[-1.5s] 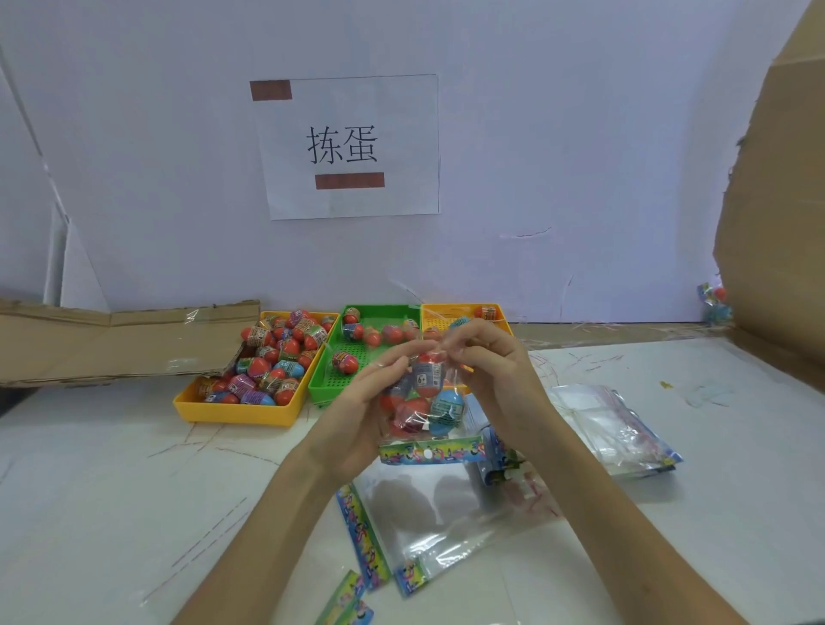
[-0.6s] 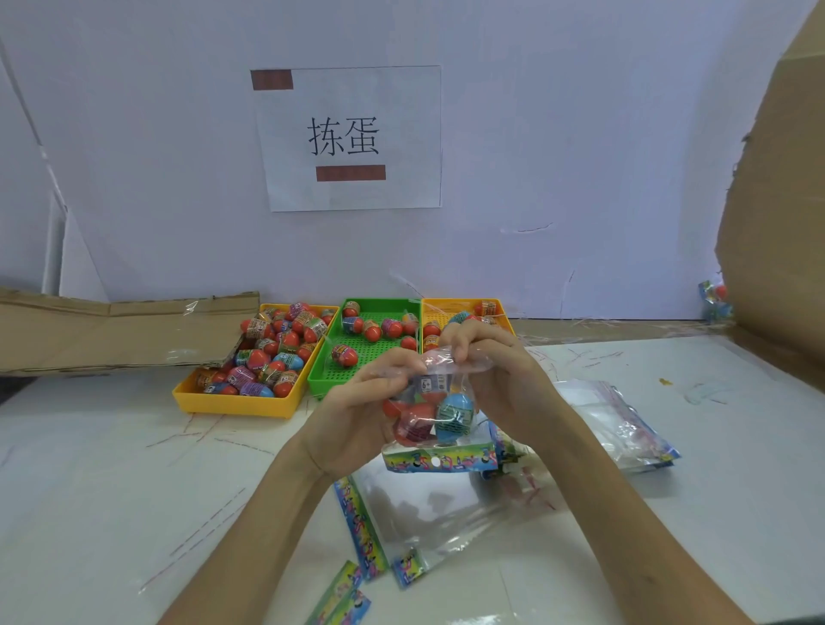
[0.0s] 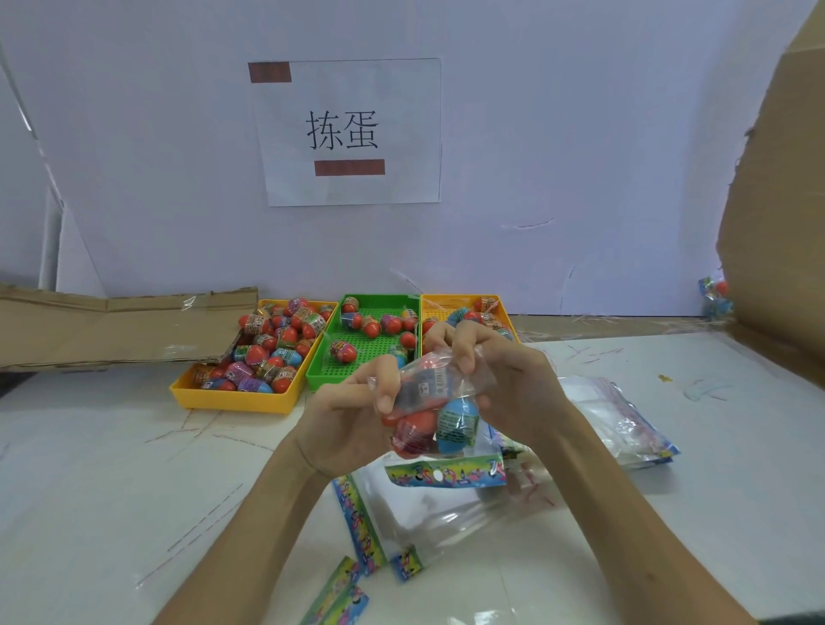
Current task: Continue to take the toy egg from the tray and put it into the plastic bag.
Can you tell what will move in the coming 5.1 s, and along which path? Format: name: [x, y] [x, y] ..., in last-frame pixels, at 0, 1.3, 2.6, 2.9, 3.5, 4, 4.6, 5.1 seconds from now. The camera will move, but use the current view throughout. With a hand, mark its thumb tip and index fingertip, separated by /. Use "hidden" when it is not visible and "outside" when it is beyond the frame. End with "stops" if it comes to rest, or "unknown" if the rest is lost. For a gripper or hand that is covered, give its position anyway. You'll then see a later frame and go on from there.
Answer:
clear plastic bag filled with toy eggs: [437, 419] [396, 355] [427, 410] [429, 415] [420, 417] [418, 426] [419, 421] [433, 402]
left hand: [413, 377]/[405, 386] [360, 333]/[352, 348] [442, 378]/[455, 392] [438, 378]/[450, 386] [439, 395]/[439, 394] [434, 392]/[449, 387] [436, 383]/[448, 373] [409, 360]/[451, 361]
right hand: [463, 356]/[464, 367] [428, 350]/[449, 362] [444, 334]/[445, 332] [430, 349]/[416, 315] [432, 349]/[397, 347] [428, 374]/[396, 378] [423, 371]/[391, 382] [437, 362]/[406, 378]

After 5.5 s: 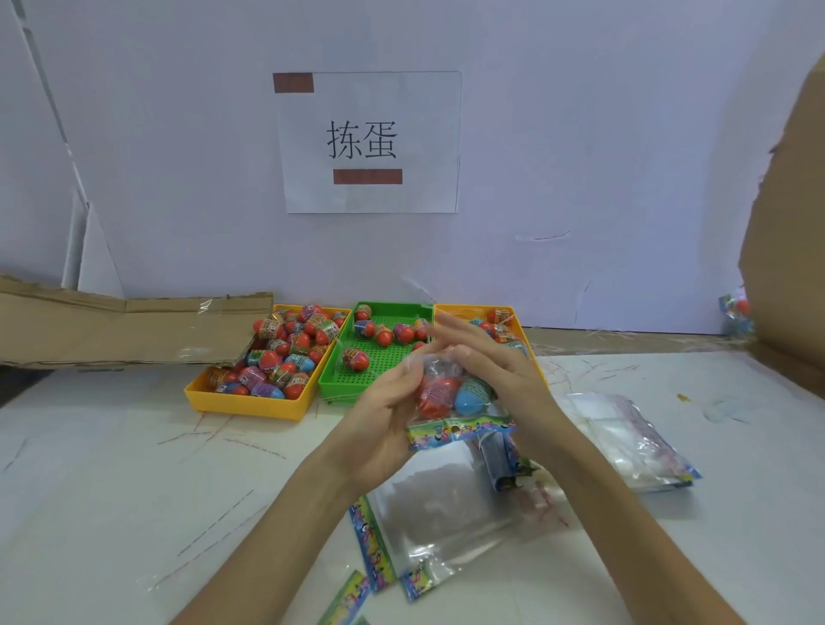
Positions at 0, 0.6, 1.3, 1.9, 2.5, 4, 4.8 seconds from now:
clear plastic bag filled with toy eggs: [452, 398] [438, 377] [434, 374] [431, 373] [429, 373] [428, 369] [436, 367]
left hand: [422, 363]/[451, 344] [410, 348]/[424, 315] [407, 344]/[424, 327] [397, 341]/[419, 319] [390, 340]/[416, 316] [387, 337]/[412, 316] [409, 360]/[421, 348]
right hand: [453, 344]/[427, 334] [470, 334]/[466, 359] [477, 341]/[480, 361] [457, 356]/[463, 368] [454, 362]/[458, 371] [444, 348]/[426, 353] [456, 339]/[437, 342]

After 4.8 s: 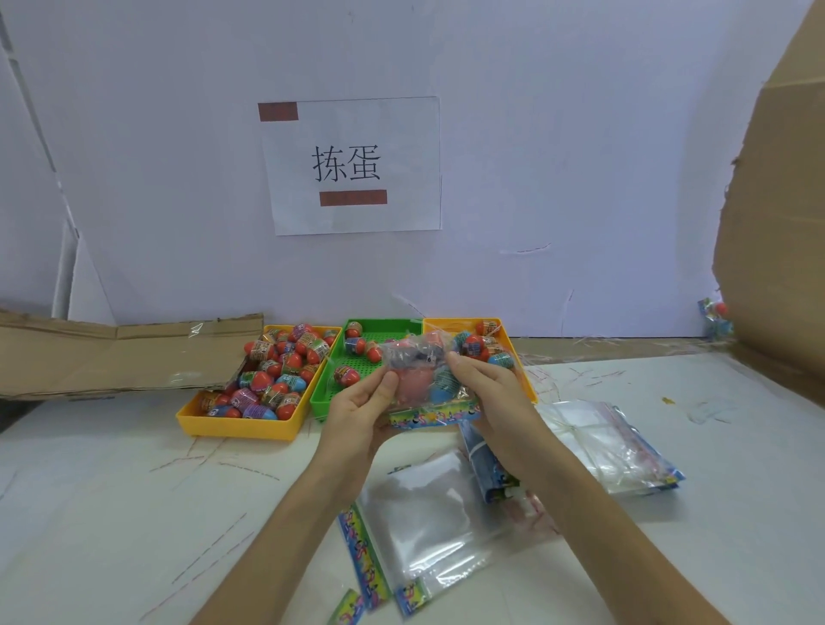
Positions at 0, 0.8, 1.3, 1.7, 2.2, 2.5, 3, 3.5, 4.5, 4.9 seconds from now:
clear plastic bag filled with toy eggs: [424, 381] [428, 388] [417, 376] [419, 398] [407, 399] [412, 406] [427, 424] [422, 420] [412, 409] [411, 415]
left hand: [397, 376]/[409, 363] [396, 372]/[423, 364] [389, 373]/[401, 353] [397, 372]/[395, 369] [370, 362]/[376, 356] [384, 372]/[388, 360] [434, 392]/[436, 381] [433, 404]/[432, 381] [377, 368]/[396, 367] [376, 368]/[399, 365]
right hand: [442, 354]/[424, 357] [452, 362]/[437, 373] [433, 372]/[435, 362] [424, 382]/[422, 366] [437, 356]/[423, 358] [440, 371]/[428, 346] [427, 378]/[429, 382] [427, 375]/[427, 381] [438, 367]/[438, 376] [431, 368]/[429, 364]

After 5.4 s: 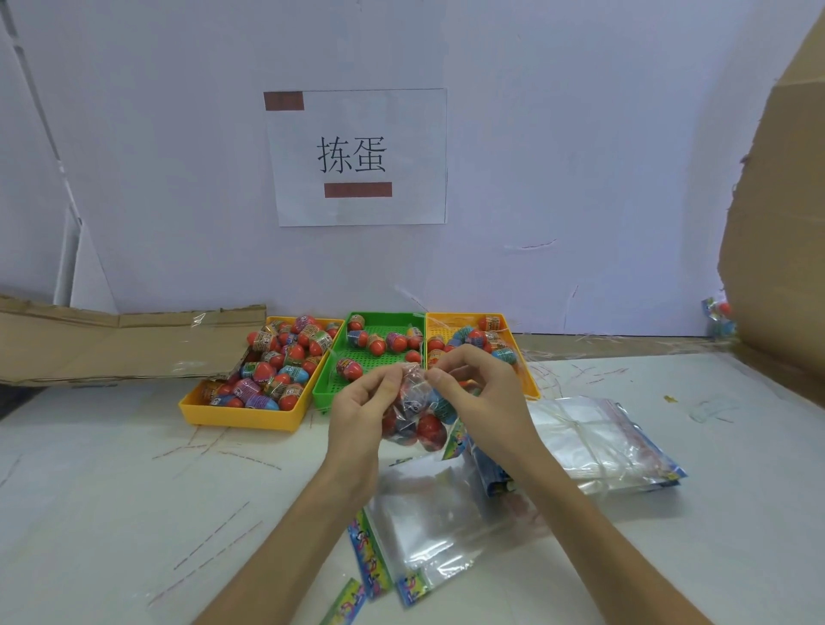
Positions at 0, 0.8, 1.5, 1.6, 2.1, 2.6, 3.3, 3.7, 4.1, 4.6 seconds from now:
clear plastic bag filled with toy eggs: [421, 411] [431, 412] [431, 418] [432, 418] [427, 418] [436, 402] [440, 387] [435, 394] [419, 400] [452, 376]
left hand: [397, 370]/[414, 363] [406, 374]/[431, 364] [432, 399]/[438, 380] [436, 397]/[437, 377] [426, 399]/[434, 382] [447, 407]/[437, 385] [410, 372]/[437, 375] [404, 373]/[422, 371] [388, 364]/[411, 373] [332, 372]/[364, 373]
right hand: [426, 369]/[431, 377] [433, 371]/[436, 375] [431, 372]/[443, 364] [433, 372]/[444, 364] [433, 370]/[430, 380] [463, 352]/[455, 367] [474, 347]/[452, 369] [476, 341]/[455, 371] [445, 369]/[440, 364] [479, 342]/[475, 343]

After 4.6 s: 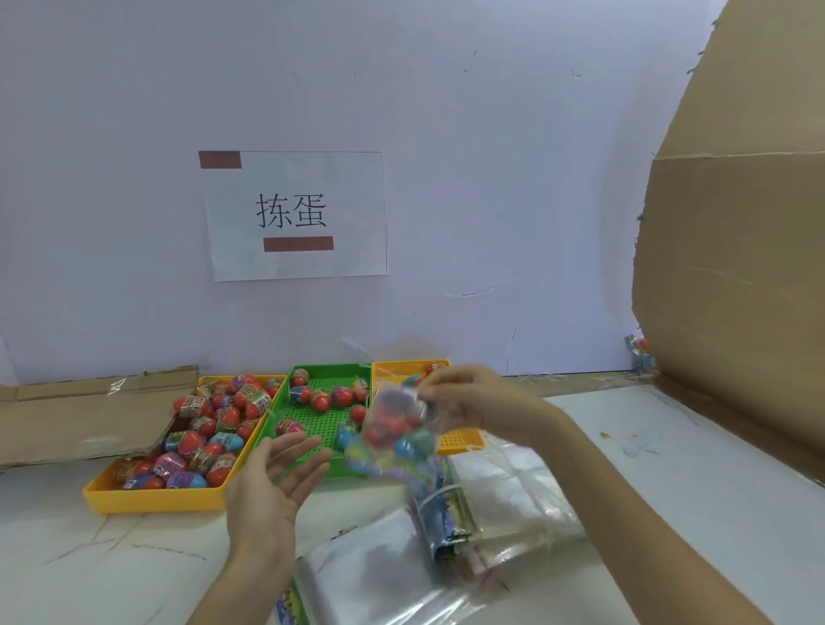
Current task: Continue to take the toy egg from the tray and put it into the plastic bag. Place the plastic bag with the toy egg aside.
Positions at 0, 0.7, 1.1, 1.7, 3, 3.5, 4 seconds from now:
clear plastic bag with colorful header: hidden [376, 578] [376, 578] [371, 564] [353, 461] [306, 427] [308, 431]
clear plastic bag with colorful header: hidden hidden hidden hidden [327, 497] [282, 488] [281, 486]
left hand: [265, 440]/[301, 438] [284, 442]/[322, 447] [379, 479]/[374, 489] [362, 487]/[365, 496] [314, 428]/[316, 430] [254, 429]/[269, 437] [255, 422]/[274, 415]
right hand: [419, 397]/[415, 398] [430, 384]/[423, 390] [388, 431]/[387, 436] [398, 415]/[392, 423] [382, 420]/[374, 429] [392, 432]/[380, 434] [380, 421]/[365, 422]

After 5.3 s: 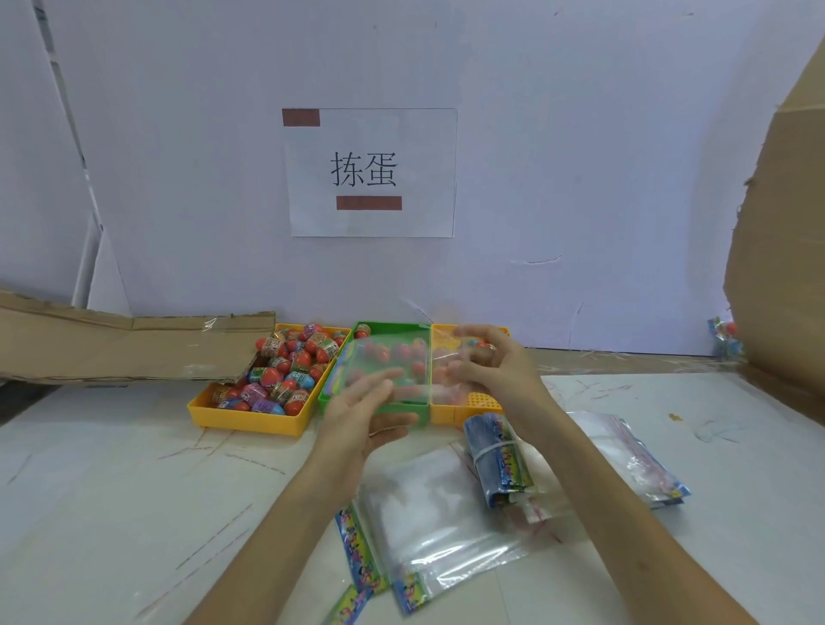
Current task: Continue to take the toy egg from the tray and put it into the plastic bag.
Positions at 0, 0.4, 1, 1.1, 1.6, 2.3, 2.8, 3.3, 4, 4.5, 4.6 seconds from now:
clear plastic bag with colorful header: [384, 366] [369, 368] [371, 374] [367, 375] [371, 379] [340, 379] [363, 386] [376, 396] [380, 391] [378, 398] [378, 398]
red toy egg with purple wrapper: [444, 393] [444, 393] [444, 393] [444, 393] [446, 389] [415, 367] [403, 383] [411, 378] [406, 371] [412, 379] [410, 377]
left hand: [393, 383]/[404, 369] [390, 384]/[397, 377] [387, 375]/[392, 377] [389, 377]/[396, 380] [388, 374]/[399, 384] [356, 370]/[369, 375] [383, 376]/[399, 381] [418, 398]/[422, 395] [392, 372]/[413, 379] [423, 414]/[431, 413] [425, 417]/[432, 414]
right hand: [449, 366]/[453, 335] [428, 390]/[416, 360] [450, 395]/[448, 395] [450, 396]/[448, 397] [451, 396]/[446, 387] [428, 376]/[428, 357] [408, 394]/[412, 373] [411, 391]/[418, 364] [407, 388]/[410, 366] [413, 396]/[431, 385] [412, 395]/[430, 390]

